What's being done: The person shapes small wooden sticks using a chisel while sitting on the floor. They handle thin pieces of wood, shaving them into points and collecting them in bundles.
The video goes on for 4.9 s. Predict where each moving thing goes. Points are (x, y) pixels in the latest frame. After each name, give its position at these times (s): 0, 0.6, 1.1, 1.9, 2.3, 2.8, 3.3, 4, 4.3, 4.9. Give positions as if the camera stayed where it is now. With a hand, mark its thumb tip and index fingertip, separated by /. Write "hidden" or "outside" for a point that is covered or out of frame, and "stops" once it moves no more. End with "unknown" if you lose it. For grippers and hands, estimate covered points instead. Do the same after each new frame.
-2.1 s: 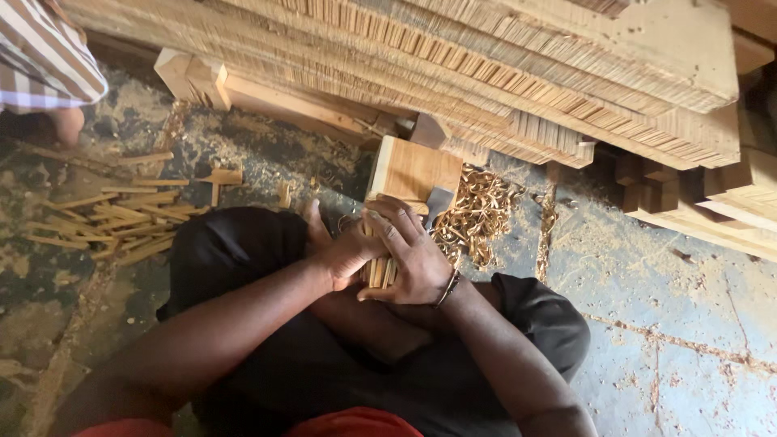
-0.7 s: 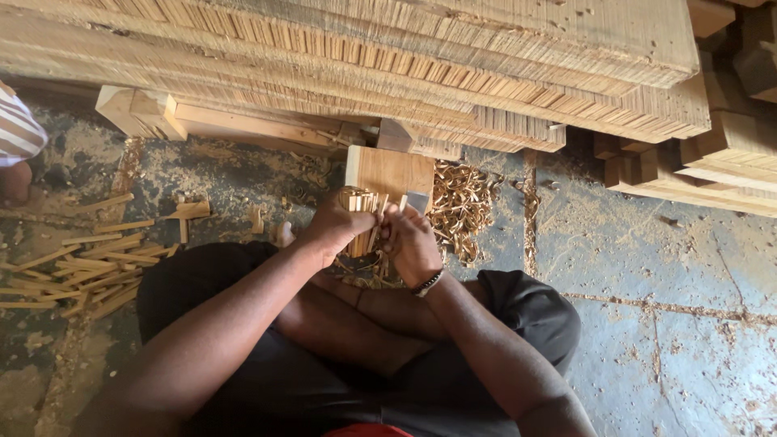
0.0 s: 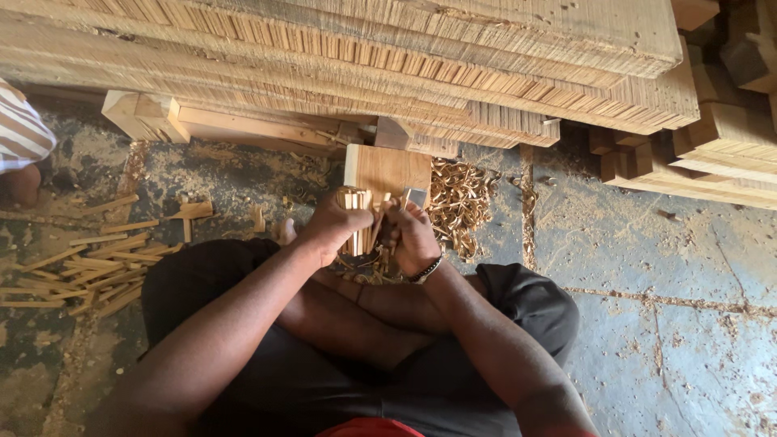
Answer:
left hand: (368, 220)/(369, 193) (371, 213)/(371, 195) (371, 218)/(369, 195) (378, 221)/(367, 194) (377, 219)/(366, 197) (373, 218)/(364, 194) (374, 225)/(377, 214) (371, 216)/(364, 202) (369, 214)/(363, 203) (365, 215)/(352, 194)
right hand: (385, 205)/(388, 211) (382, 207)/(386, 209) (378, 210)/(380, 210) (384, 207)/(382, 214) (407, 200)/(398, 200) (401, 194)/(391, 201) (374, 211)/(376, 216) (410, 199)/(401, 203) (412, 201)/(404, 202) (392, 196)/(388, 206)

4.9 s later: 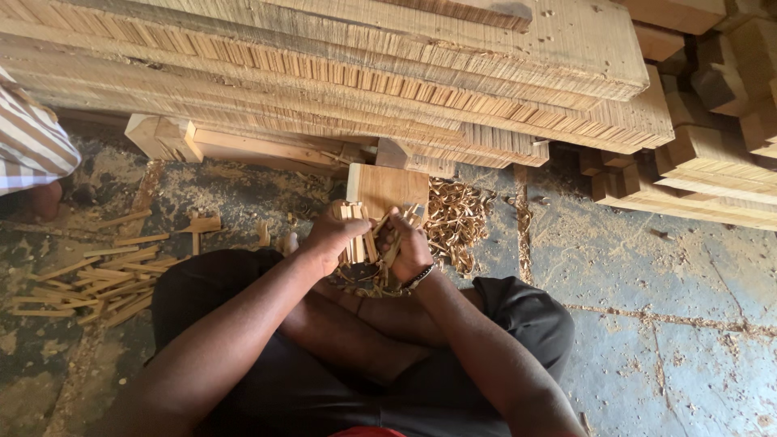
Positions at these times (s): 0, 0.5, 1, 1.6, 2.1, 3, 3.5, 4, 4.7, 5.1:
left hand: (368, 227)/(356, 208) (370, 236)/(368, 217) (363, 228)/(355, 207) (370, 228)/(369, 215) (361, 219)/(344, 202) (365, 210)/(356, 200) (370, 222)/(357, 207) (376, 235)/(354, 201) (376, 234)/(376, 222) (378, 229)/(363, 204)
right hand: (394, 210)/(390, 219) (383, 223)/(382, 230) (391, 211)/(383, 215) (399, 203)/(401, 216) (372, 231)/(375, 234) (402, 225)/(394, 234) (393, 225)/(388, 226) (389, 247)/(384, 250) (396, 221)/(391, 231) (389, 226)/(386, 233)

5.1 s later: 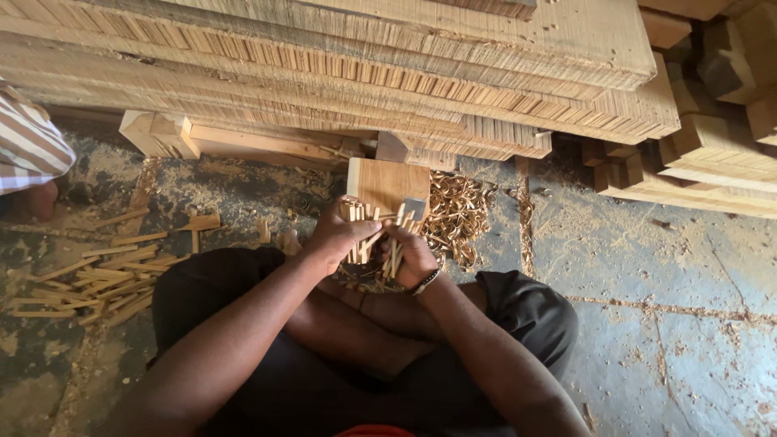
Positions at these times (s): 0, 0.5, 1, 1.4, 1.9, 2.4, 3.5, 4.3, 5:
bundle of thin wooden sticks: (365, 237) (367, 240) (363, 242) (362, 245) (357, 242) (368, 241) (376, 240) (380, 242) (377, 247)
left hand: (377, 226)/(361, 200) (377, 232)/(372, 208) (377, 235)/(368, 215) (378, 232)/(365, 209) (368, 223)/(368, 226) (374, 234)/(344, 204) (369, 229)/(356, 206) (369, 222)/(342, 209) (368, 228)/(339, 205)
right hand: (388, 221)/(385, 229) (384, 221)/(377, 225) (388, 217)/(383, 229) (390, 223)/(380, 231) (386, 227)/(379, 221) (384, 219)/(378, 221) (397, 212)/(378, 211) (401, 209)/(393, 215) (376, 227)/(369, 235)

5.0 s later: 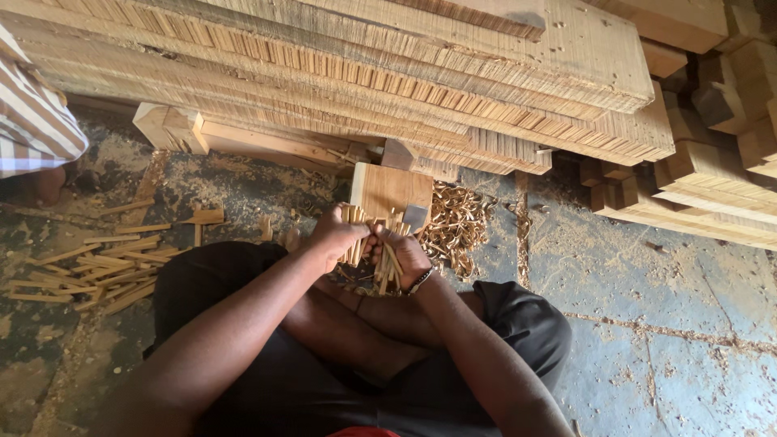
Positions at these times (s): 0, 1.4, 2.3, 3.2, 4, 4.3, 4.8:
left hand: (371, 230)/(342, 206) (375, 234)/(350, 207) (374, 226)/(340, 200) (369, 225)/(338, 202) (369, 223)/(342, 204) (373, 236)/(346, 212) (364, 199)/(360, 197)
right hand: (379, 229)/(371, 237) (385, 228)/(380, 231) (403, 221)/(387, 223) (394, 219)/(389, 223) (394, 222)/(388, 228) (386, 229)/(379, 231) (400, 204)/(392, 205)

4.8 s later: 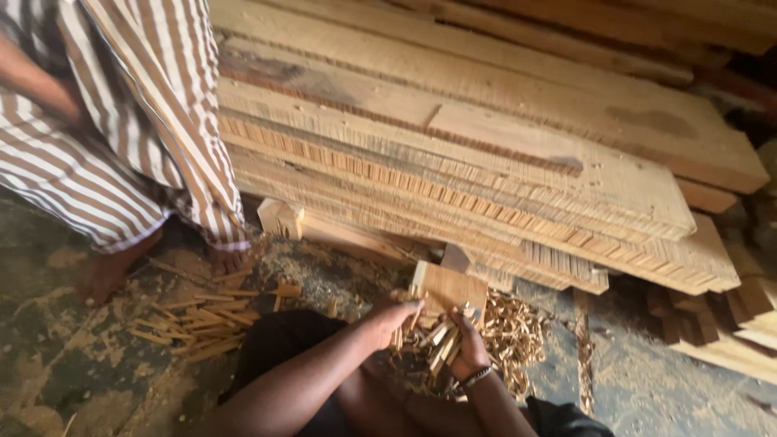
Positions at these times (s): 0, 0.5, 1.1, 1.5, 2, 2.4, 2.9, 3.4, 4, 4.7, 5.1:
bundle of thin wooden sticks: (437, 340) (434, 342) (444, 353) (445, 353) (442, 359) (440, 360) (440, 360) (435, 359) (433, 360) (425, 362) (423, 362)
left hand: (425, 303)/(420, 301) (435, 324)/(407, 302) (433, 335)/(412, 319) (434, 328)/(409, 311) (438, 334)/(419, 315) (437, 339)/(422, 322) (426, 335)/(416, 316) (428, 336)/(410, 311) (428, 330)/(416, 321) (437, 331)/(425, 322) (436, 325)/(427, 321)
right hand: (458, 313)/(450, 313) (442, 320)/(431, 318) (463, 327)/(450, 331) (468, 330)/(462, 331) (449, 337)/(442, 335) (449, 334)/(436, 331) (451, 333)/(441, 330) (447, 335)/(436, 330) (447, 338)/(435, 336) (435, 347)/(423, 338) (429, 345)/(417, 341)

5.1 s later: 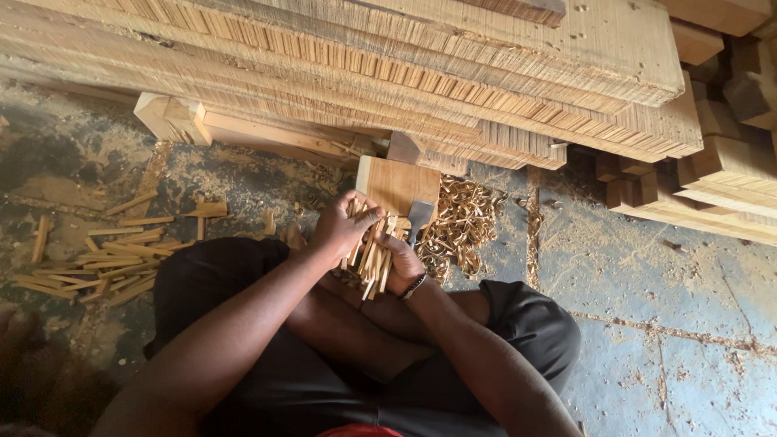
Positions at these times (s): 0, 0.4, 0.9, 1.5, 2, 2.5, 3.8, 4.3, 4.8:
left hand: (382, 212)/(372, 210) (378, 222)/(364, 210) (360, 211)/(367, 200) (375, 222)/(370, 197) (371, 211)/(372, 202) (358, 214)/(361, 192) (365, 213)/(365, 195) (353, 211)/(365, 194) (362, 206)/(365, 208)
right hand: (378, 233)/(365, 231) (379, 233)/(362, 233) (376, 238)/(364, 233) (389, 225)/(372, 222) (391, 224)/(376, 219) stops

